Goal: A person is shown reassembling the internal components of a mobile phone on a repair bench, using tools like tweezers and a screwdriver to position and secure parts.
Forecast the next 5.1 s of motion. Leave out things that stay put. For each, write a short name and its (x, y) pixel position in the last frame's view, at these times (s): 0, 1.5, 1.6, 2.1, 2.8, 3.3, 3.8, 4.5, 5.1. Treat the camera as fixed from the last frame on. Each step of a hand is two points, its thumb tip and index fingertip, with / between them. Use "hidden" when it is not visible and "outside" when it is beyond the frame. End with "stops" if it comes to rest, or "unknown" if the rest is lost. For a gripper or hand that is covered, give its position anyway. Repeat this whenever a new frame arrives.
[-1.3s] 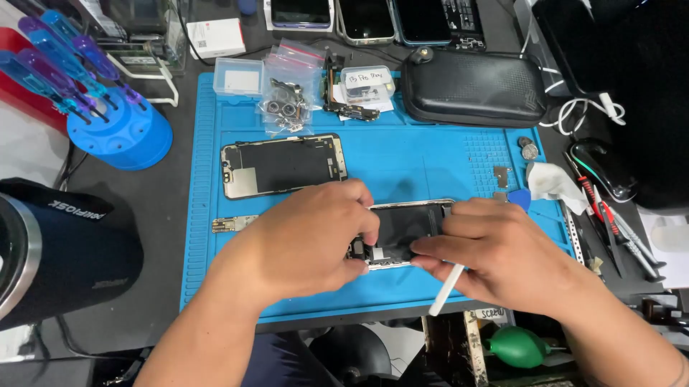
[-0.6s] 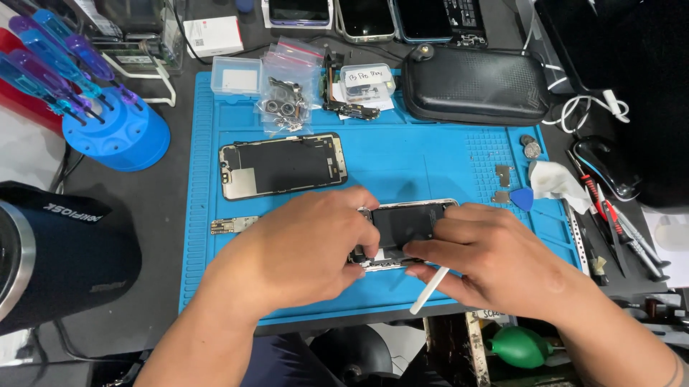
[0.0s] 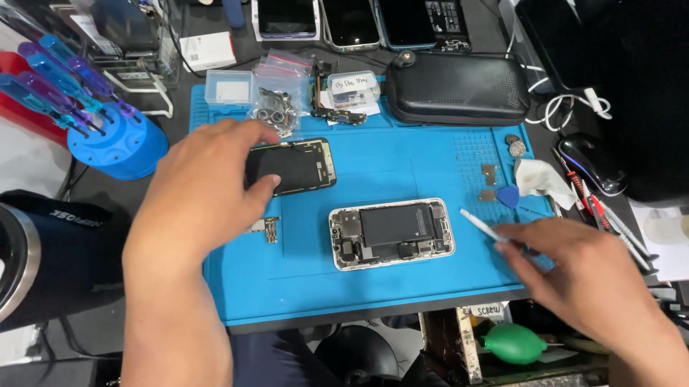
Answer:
phone logic board: (254, 226) (443, 202) (442, 198) (441, 232) (406, 262) (405, 261) (412, 260) (404, 267) (402, 261)
left hand: (270, 178)/(271, 140) (437, 200)/(414, 199) (430, 198)/(420, 177) (385, 236)/(388, 173) (352, 291)/(353, 249) (357, 299)/(356, 254) (354, 290)/(359, 258) (350, 281)/(349, 262) (346, 279)/(351, 262)
right hand: (503, 253)/(495, 231) (425, 226)/(440, 213) (435, 221)/(447, 200) (458, 246)/(451, 225) (426, 271)/(415, 251) (426, 271)/(415, 250) (437, 272)/(425, 252) (425, 280)/(413, 257) (421, 272)/(410, 250)

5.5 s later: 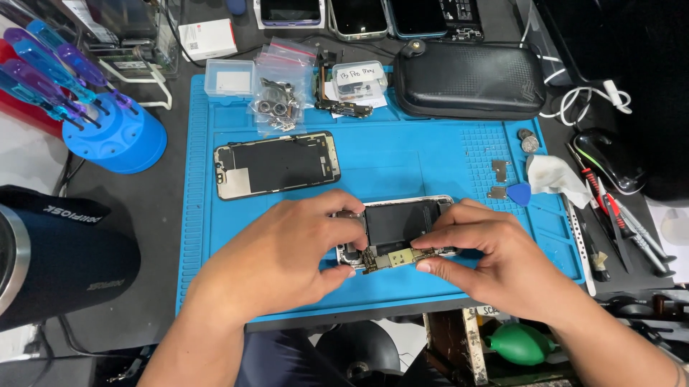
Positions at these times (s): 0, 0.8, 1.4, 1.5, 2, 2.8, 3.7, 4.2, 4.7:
left hand: (349, 274)/(352, 256) (351, 256)/(352, 258) (350, 242)/(353, 257) (351, 243)/(352, 256) (351, 245)/(364, 255) (347, 269)/(363, 260) (333, 249)/(358, 260) (336, 250)/(357, 261) (356, 273)/(357, 261)

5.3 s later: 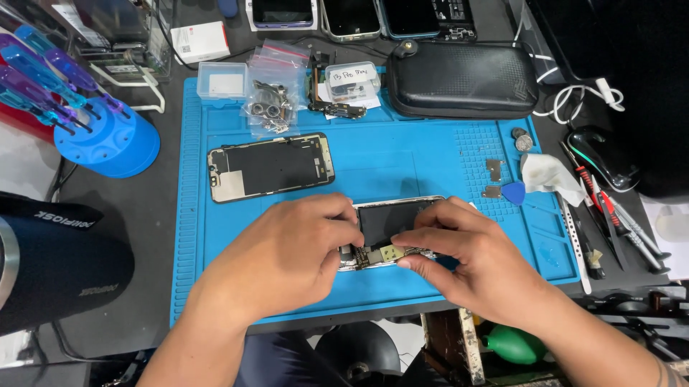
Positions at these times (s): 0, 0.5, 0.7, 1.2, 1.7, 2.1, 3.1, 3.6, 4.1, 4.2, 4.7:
left hand: (330, 244)/(359, 246) (332, 241)/(358, 250) (331, 242)/(359, 251) (326, 244)/(351, 257) (326, 251)/(348, 258) (337, 263)/(349, 252) (334, 251)/(351, 247) (346, 271)/(349, 244) (347, 271)/(351, 232) (346, 270)/(351, 233) (348, 272)/(347, 239)
right hand: (401, 265)/(391, 241) (399, 265)/(391, 242) (397, 270)/(390, 244) (396, 259)/(395, 246) (396, 260)/(383, 242) (392, 262)/(381, 243) (392, 260)/(377, 242) (391, 262)/(378, 243) (394, 261)/(378, 243) (393, 262)/(378, 243) (388, 262)/(377, 243)

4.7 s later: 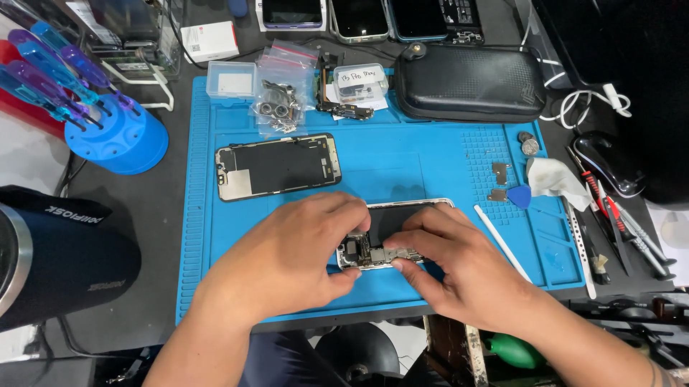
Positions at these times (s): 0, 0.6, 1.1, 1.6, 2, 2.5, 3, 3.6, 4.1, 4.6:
phone logic board: (389, 255) (389, 254) (390, 255) (394, 256) (408, 254) stops
white-tipped tweezers: (613, 228) (613, 228) (613, 228) (617, 232) (619, 234) (622, 236) (611, 226) (546, 271) (482, 252) (474, 248)
left hand: (355, 274)/(354, 240) (335, 271)/(359, 240) (339, 272)/(362, 239) (377, 279)/(380, 243) (398, 270)/(392, 253) (396, 272)/(396, 242) (389, 279)/(387, 248) (398, 270)/(389, 256) (396, 277)/(389, 260) (396, 276)/(392, 257)
right hand: (395, 264)/(384, 246) (409, 265)/(391, 250) (406, 265)/(392, 252) (426, 262)/(407, 246) (512, 253)/(504, 224) (642, 252)/(636, 242) (598, 218)/(613, 215) (528, 286)/(504, 230) (481, 264)/(464, 239) (463, 263)/(452, 238)

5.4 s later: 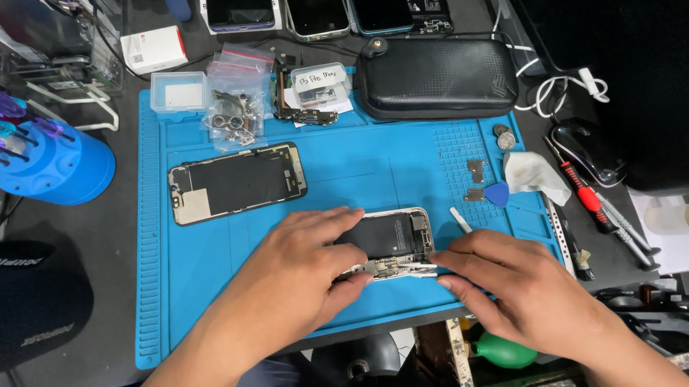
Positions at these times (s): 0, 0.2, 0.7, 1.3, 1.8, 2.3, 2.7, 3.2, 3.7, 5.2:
white-tipped tweezers: (447, 271) (457, 276) (448, 248) (435, 246) (431, 243) (438, 242) (433, 244) (433, 244) (458, 244) (593, 183)
left hand: (367, 280)/(360, 269) (366, 282)/(361, 273) (366, 285)/(361, 274) (366, 288)/(361, 277) (367, 286)/(360, 278) (367, 286)/(361, 277) (368, 287)/(360, 276) (366, 284)/(368, 270) (365, 282)/(366, 274) (335, 292)/(358, 241)
right hand: (447, 285)/(431, 259) (449, 289)/(432, 264) (444, 263)/(429, 240) (434, 263)/(417, 244) (429, 260)/(409, 238) (436, 256)/(418, 234) (429, 262)/(413, 238) (427, 261)/(413, 235) (453, 260)/(441, 234) (583, 192)/(585, 161)

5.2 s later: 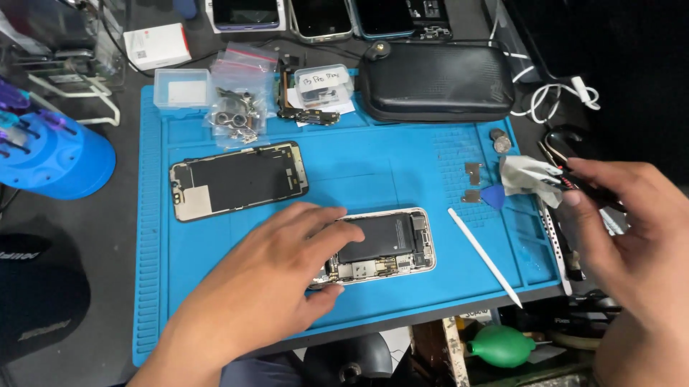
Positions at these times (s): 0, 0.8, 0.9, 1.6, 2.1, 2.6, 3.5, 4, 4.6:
white-tipped tweezers: (581, 183) (584, 244) stops
red and black screwdriver: (585, 200) (585, 200) (585, 200) (582, 204) (650, 266) (552, 188) (516, 142) (460, 252) (457, 257)
left hand: (333, 289)/(356, 238) (345, 287)/(364, 277) (345, 288)/(366, 276) (345, 281)/(369, 263) (343, 283)/(374, 273) (343, 282)/(374, 276) (356, 294)/(370, 271) (372, 261)/(359, 246) (372, 259)/(366, 251)
right hand: (571, 192)/(574, 162) (598, 227)/(618, 213) (600, 238)/(615, 222) (580, 208)/(590, 202) (647, 269)/(637, 252) (531, 199)/(608, 132) (496, 147)/(545, 107) (458, 249)/(516, 217) (456, 255)/(516, 224)

